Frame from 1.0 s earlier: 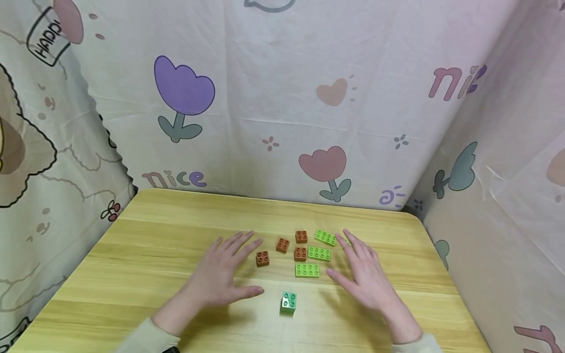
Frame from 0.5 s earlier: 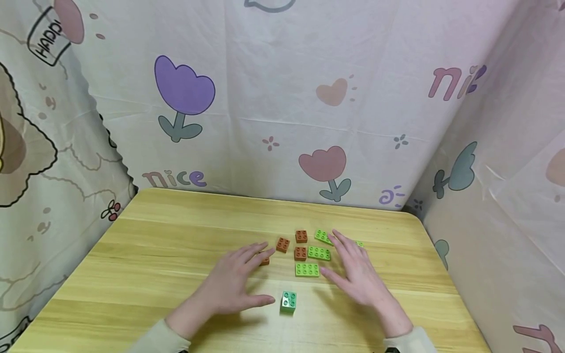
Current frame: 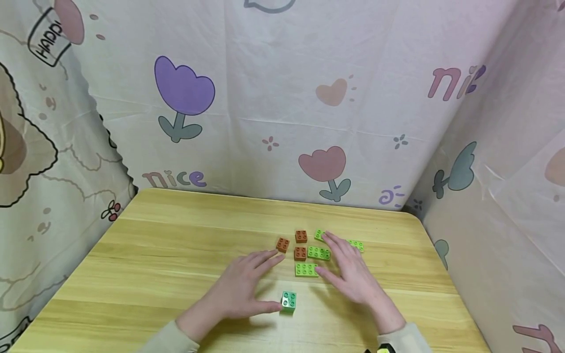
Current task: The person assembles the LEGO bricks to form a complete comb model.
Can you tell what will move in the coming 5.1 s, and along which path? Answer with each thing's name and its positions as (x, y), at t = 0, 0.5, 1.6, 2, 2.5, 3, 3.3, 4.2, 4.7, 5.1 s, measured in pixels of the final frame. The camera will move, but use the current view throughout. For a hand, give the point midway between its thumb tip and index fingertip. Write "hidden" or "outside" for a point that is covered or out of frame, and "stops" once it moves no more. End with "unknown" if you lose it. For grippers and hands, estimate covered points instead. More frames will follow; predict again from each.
left hand: (279, 283) (286, 292) (291, 307) stops
right hand: (314, 253) (308, 252) (295, 253) (294, 253) (293, 253) (292, 250) (293, 249) (292, 254) (290, 261) (290, 266)

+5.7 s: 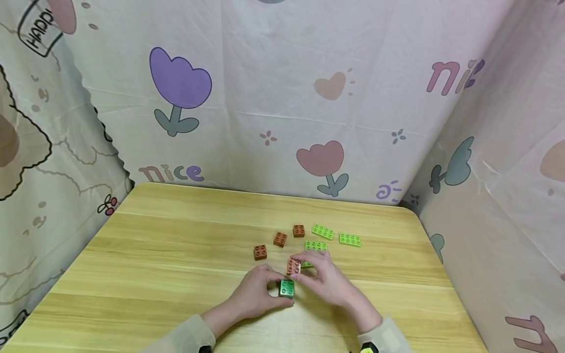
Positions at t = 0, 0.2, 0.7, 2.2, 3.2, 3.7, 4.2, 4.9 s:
brown square LEGO brick: (293, 267) (293, 269) (290, 277) (288, 284) stops
right hand: (286, 270) (285, 273) (283, 280) (279, 292) stops

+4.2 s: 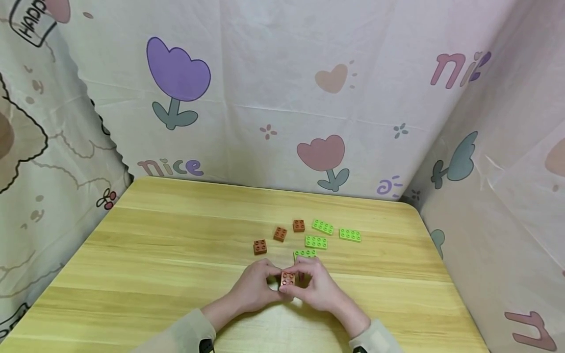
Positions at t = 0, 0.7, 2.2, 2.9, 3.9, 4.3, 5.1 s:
right hand: (275, 287) (275, 287) (299, 270) (301, 259) stops

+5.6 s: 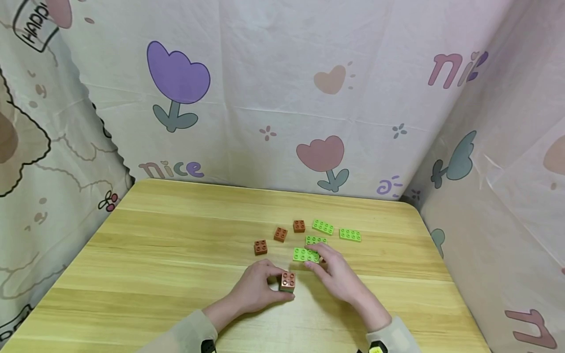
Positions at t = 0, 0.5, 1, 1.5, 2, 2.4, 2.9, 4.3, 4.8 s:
lime green 2x4 LEGO plate: (306, 255) (304, 259) (300, 265) (298, 271) (296, 275) stops
right hand: (299, 256) (297, 260) (293, 268) (291, 274) (289, 278) stops

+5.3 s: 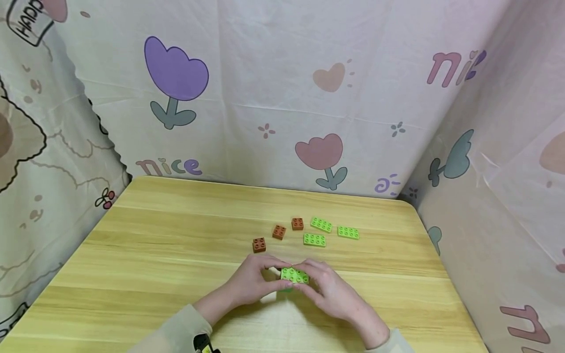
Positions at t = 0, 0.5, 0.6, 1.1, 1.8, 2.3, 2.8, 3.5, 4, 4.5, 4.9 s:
left hand: (288, 280) (288, 280) (288, 281) (287, 281) (287, 281) (287, 282) (287, 282) (285, 279) (268, 255) (259, 246) (258, 246)

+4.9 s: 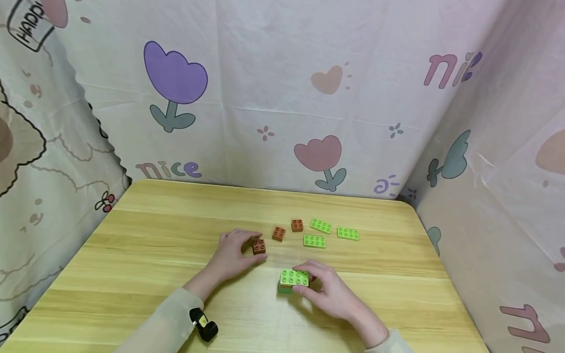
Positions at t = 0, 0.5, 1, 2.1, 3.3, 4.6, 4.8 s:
brown square LEGO brick: (259, 246) (258, 246) (258, 246) (276, 257) (288, 274) stops
left hand: (258, 248) (257, 249) (256, 248) (276, 260) (289, 280) stops

